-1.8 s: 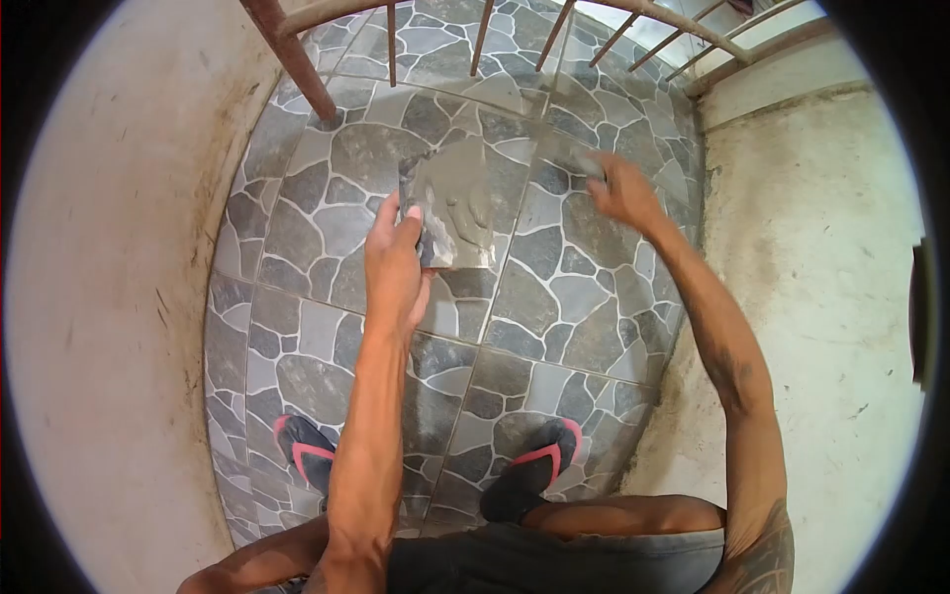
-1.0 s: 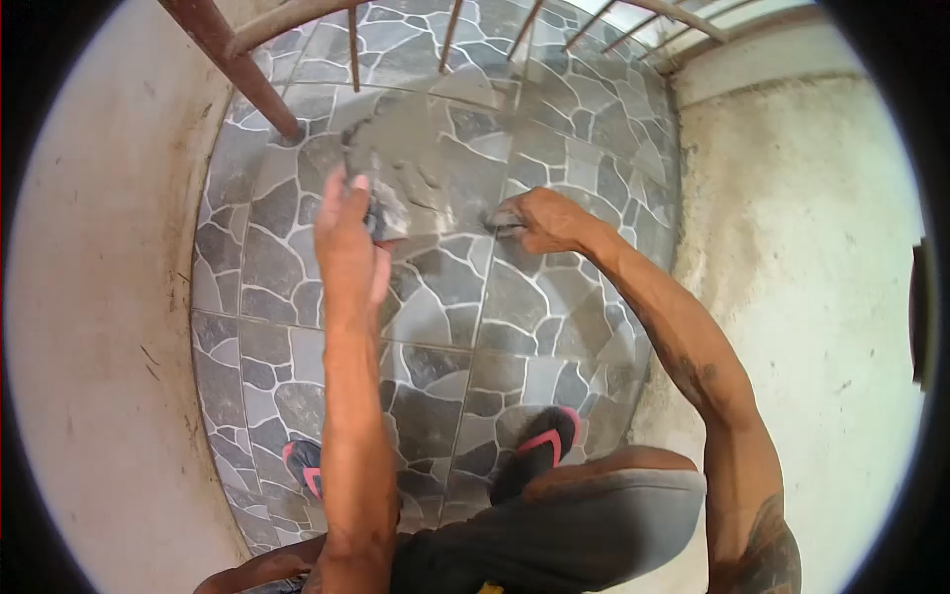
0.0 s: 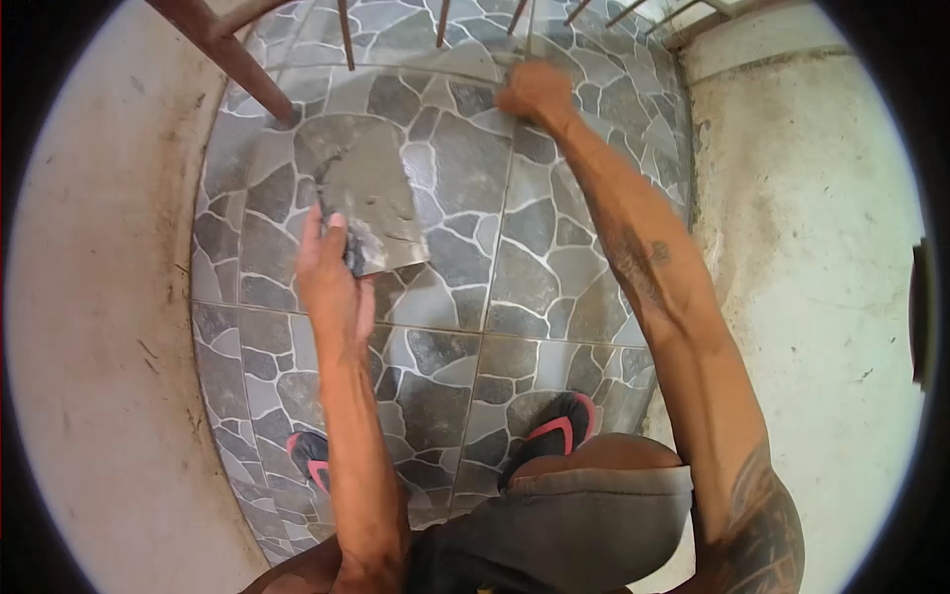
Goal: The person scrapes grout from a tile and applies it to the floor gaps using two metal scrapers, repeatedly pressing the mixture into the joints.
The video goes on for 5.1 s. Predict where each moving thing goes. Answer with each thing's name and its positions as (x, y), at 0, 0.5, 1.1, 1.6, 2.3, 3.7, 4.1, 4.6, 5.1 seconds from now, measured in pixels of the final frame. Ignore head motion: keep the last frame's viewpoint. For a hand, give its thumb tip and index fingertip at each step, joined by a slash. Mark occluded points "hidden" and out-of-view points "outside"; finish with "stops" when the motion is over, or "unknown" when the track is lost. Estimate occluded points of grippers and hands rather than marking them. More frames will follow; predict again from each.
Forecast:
wide metal scraper with grout: (371, 208) (370, 231) (381, 182) (413, 244) (463, 270) hidden hidden (353, 235) (380, 178)
small dark-handled scraper: (502, 94) (562, 75) (495, 181) (586, 247) (523, 299) hidden hidden (604, 456) (673, 364)
left hand: (340, 219)/(336, 196) (333, 239)/(330, 208) (340, 189)/(341, 161) (381, 252)/(384, 225) (447, 262)/(448, 231) (313, 266)/(307, 246) (312, 316)/(304, 297) (299, 344)/(291, 327) (347, 155)/(347, 130)
right hand: (503, 96)/(519, 91) (568, 76)/(573, 74) (514, 198)/(501, 182) (610, 242)/(586, 219) (591, 315)/(541, 310) (594, 445)/(606, 358) (567, 493)/(580, 421) (577, 509)/(600, 448) (670, 432)/(701, 339)

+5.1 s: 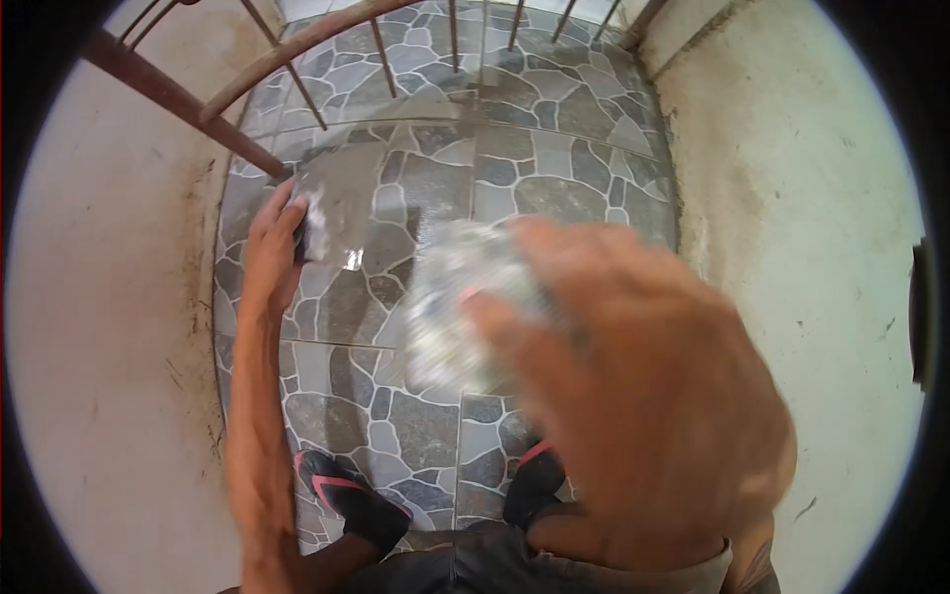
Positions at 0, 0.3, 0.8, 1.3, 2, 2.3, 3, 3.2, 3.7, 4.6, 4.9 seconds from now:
wide metal scraper with grout: (334, 215) (308, 281) (336, 375) (326, 394) (339, 403) (346, 401) (355, 395) (362, 391) (372, 380) (352, 367) (354, 359)
small dark-handled scraper: (472, 304) (534, 284) (490, 282) (485, 239) (481, 248) (477, 266) (477, 316) (470, 321) (473, 334) (491, 274) (483, 161)
left hand: (302, 200)/(307, 182) (282, 255)/(301, 236) (311, 354)/(332, 335) (304, 377)/(323, 358) (318, 383)/(337, 361) (325, 380)/(344, 359) (331, 374)/(348, 355) (339, 367)/(355, 352) (352, 352)/(362, 336) (327, 346)/(337, 326) (330, 339)/(347, 323)
right hand: (517, 392)/(489, 271) (586, 315)/(524, 262) (516, 245)/(473, 266) (503, 257)/(492, 218) (504, 273)/(479, 245) (500, 289)/(477, 262) (499, 329)/(482, 310) (487, 336)/(474, 324) (489, 350)/(483, 338) (501, 292)/(502, 262) (493, 163)/(494, 148)

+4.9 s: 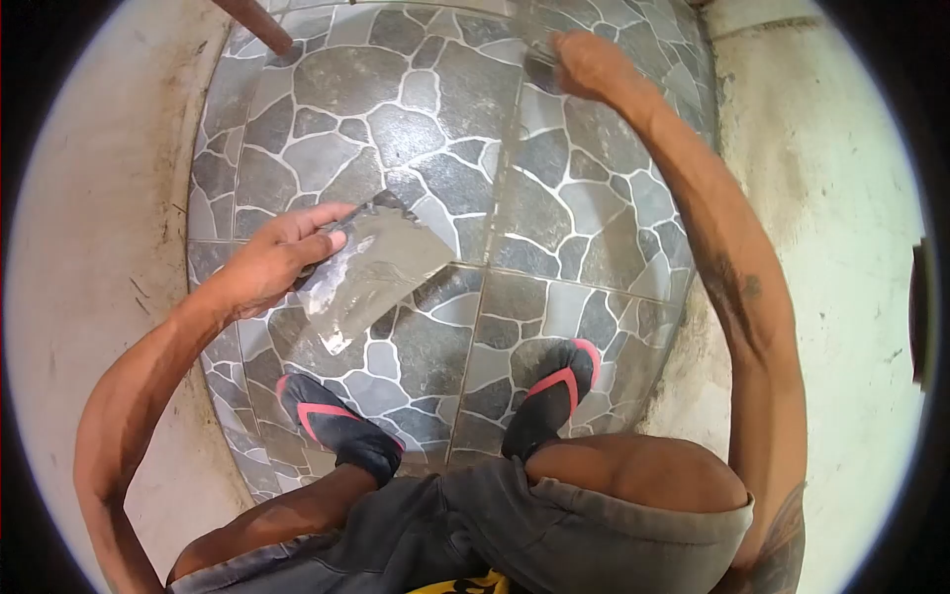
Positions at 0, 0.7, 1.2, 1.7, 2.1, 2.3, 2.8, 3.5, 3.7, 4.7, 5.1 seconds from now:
wide metal scraper with grout: (373, 267) (370, 186) (354, 218) (374, 196) (382, 151) (393, 153) (368, 126) (356, 73) (372, 43) (383, 180) (363, 314)
small dark-handled scraper: (543, 62) (491, 163) (480, 307) (517, 192) (432, 196) (451, 198) (539, 66) (493, 134) (484, 242) (511, 269) (485, 319)
left hand: (346, 240)/(363, 221) (345, 157)/(363, 149) (318, 195)/(338, 171) (331, 180)/(348, 165) (343, 149)/(362, 132) (351, 146)/(368, 130) (321, 111)/(342, 91) (313, 59)/(333, 47) (330, 23)/(351, 17) (358, 155)/(373, 142) (337, 299)/(349, 280)
right hand: (555, 67)/(557, 53) (507, 199)/(500, 186) (505, 321)/(495, 301) (521, 246)/(534, 180) (460, 248)/(432, 165) (476, 252)/(454, 181) (557, 87)/(549, 60) (524, 158)/(511, 136) (502, 273)/(496, 262) (532, 294)/(521, 261) (496, 352)/(491, 300)

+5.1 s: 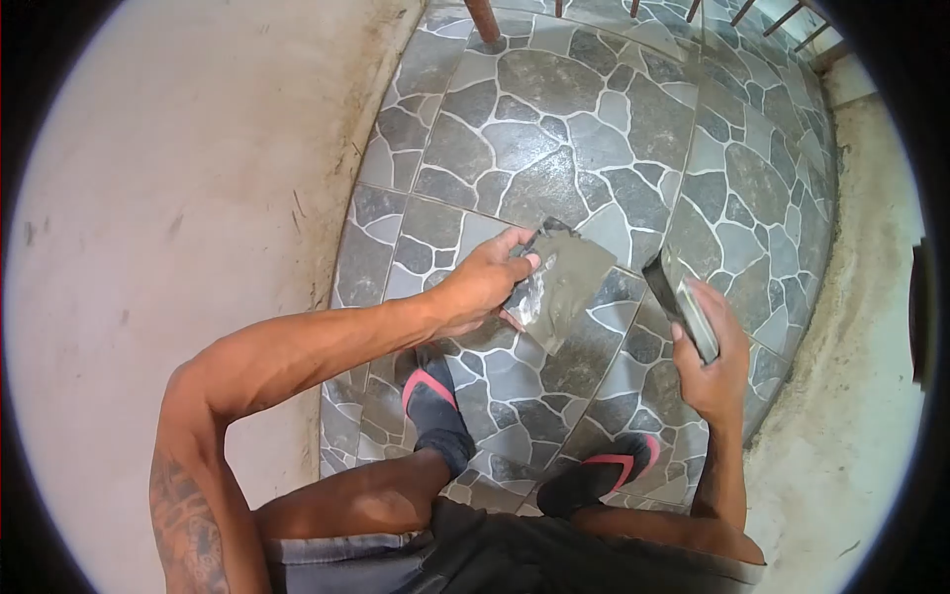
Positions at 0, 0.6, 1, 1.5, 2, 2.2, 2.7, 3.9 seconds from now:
wide metal scraper with grout: (558, 282) (658, 294) (595, 254) (570, 169) (467, 144) (442, 132) (442, 111) (461, 95)
small dark-handled scraper: (680, 301) (733, 387) (727, 362) (720, 349) (625, 54) outside outside (518, 56)
rusty barred metal gate: (635, 9) (635, 9) (635, 9) (635, 9) (635, 9) hidden outside outside
left hand: (540, 261)/(550, 249) (649, 265)/(655, 255) (572, 226)/(581, 211) (545, 146)/(553, 126) (435, 131)/(442, 115) (416, 121)/(423, 104) (414, 105)/(420, 87) (426, 81)/(441, 64)
right hand: (682, 333)/(688, 285) (732, 418)/(751, 379) (730, 400)/(746, 352) (725, 384)/(736, 335) (662, 81)/(646, 50) (568, 4)/outside outside (566, 65)/(544, 53)

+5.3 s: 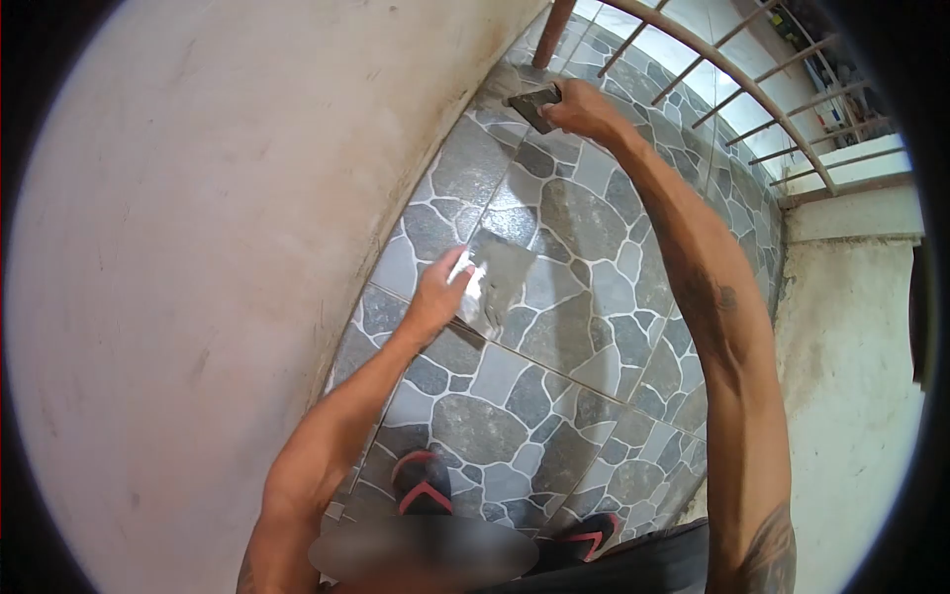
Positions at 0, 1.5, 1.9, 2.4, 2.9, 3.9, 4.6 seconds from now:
wide metal scraper with grout: (494, 282) (497, 299) (498, 299) (499, 297) (498, 307) (496, 329) (471, 329)
small dark-handled scraper: (534, 105) (508, 75) (460, 122) (483, 170) (522, 263) outside (582, 3)
rusty barred metal gate: (712, 55) (712, 55) (712, 55) hidden hidden (708, 54) (750, 102)
left hand: (471, 269)/(469, 252) (483, 282)/(483, 264) (484, 281)/(483, 263) (479, 284)/(472, 262) (456, 280)/(459, 266) (475, 310)/(480, 295) (451, 305)/(456, 290)
right hand: (547, 112)/(548, 104) (517, 80)/(516, 75) (472, 139)/(470, 128) (390, 289)/(392, 281) (529, 298)/(521, 274) outside outside

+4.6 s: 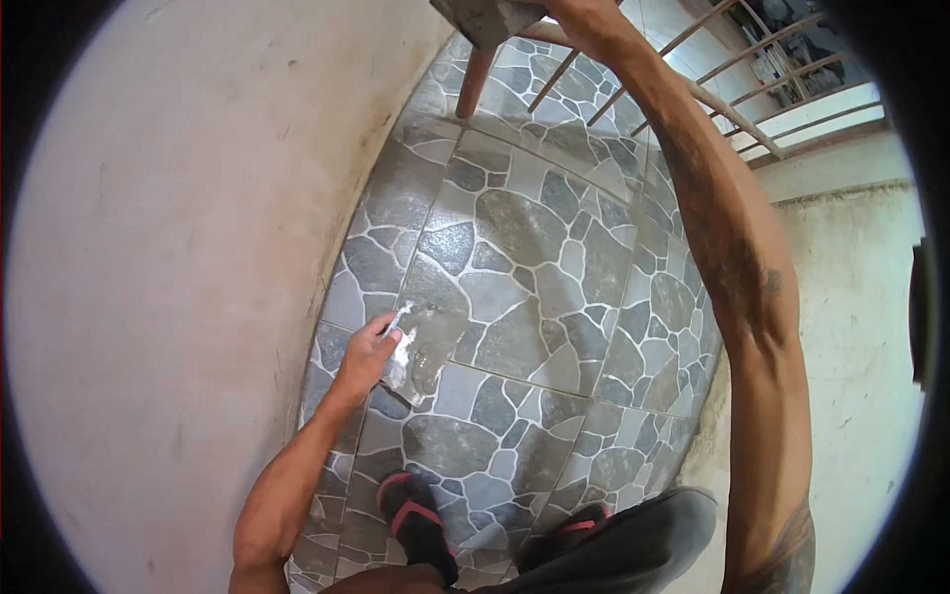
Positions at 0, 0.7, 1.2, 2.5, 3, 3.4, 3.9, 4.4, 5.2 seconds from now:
wide metal scraper with grout: (423, 353) (446, 347) (497, 362) (547, 375) (561, 361) (597, 337) (617, 334) (584, 288) (535, 283)
small dark-handled scraper: (487, 18) (678, 382) (701, 520) (766, 500) (758, 521) (727, 424) (674, 371) (659, 287) (628, 186)
rusty barred metal gate: (683, 82) (739, 217) (759, 313) (776, 354) (784, 328) (790, 319) stops
left hand: (399, 333)/(403, 317) (424, 333)/(421, 310) (485, 346)/(486, 321) (539, 363)/(537, 335) (553, 347)/(550, 319) (585, 325)/(584, 306) (603, 322)/(599, 306) (568, 275)/(570, 260) (518, 269)/(515, 256)
right hand: outside (683, 405)/(671, 356) (712, 531)/(712, 515) (771, 506)/(772, 498) (764, 527)/(766, 519) (739, 434)/(732, 410) (664, 398)/(691, 359) (664, 315)/(667, 282) (638, 202)/(633, 187)

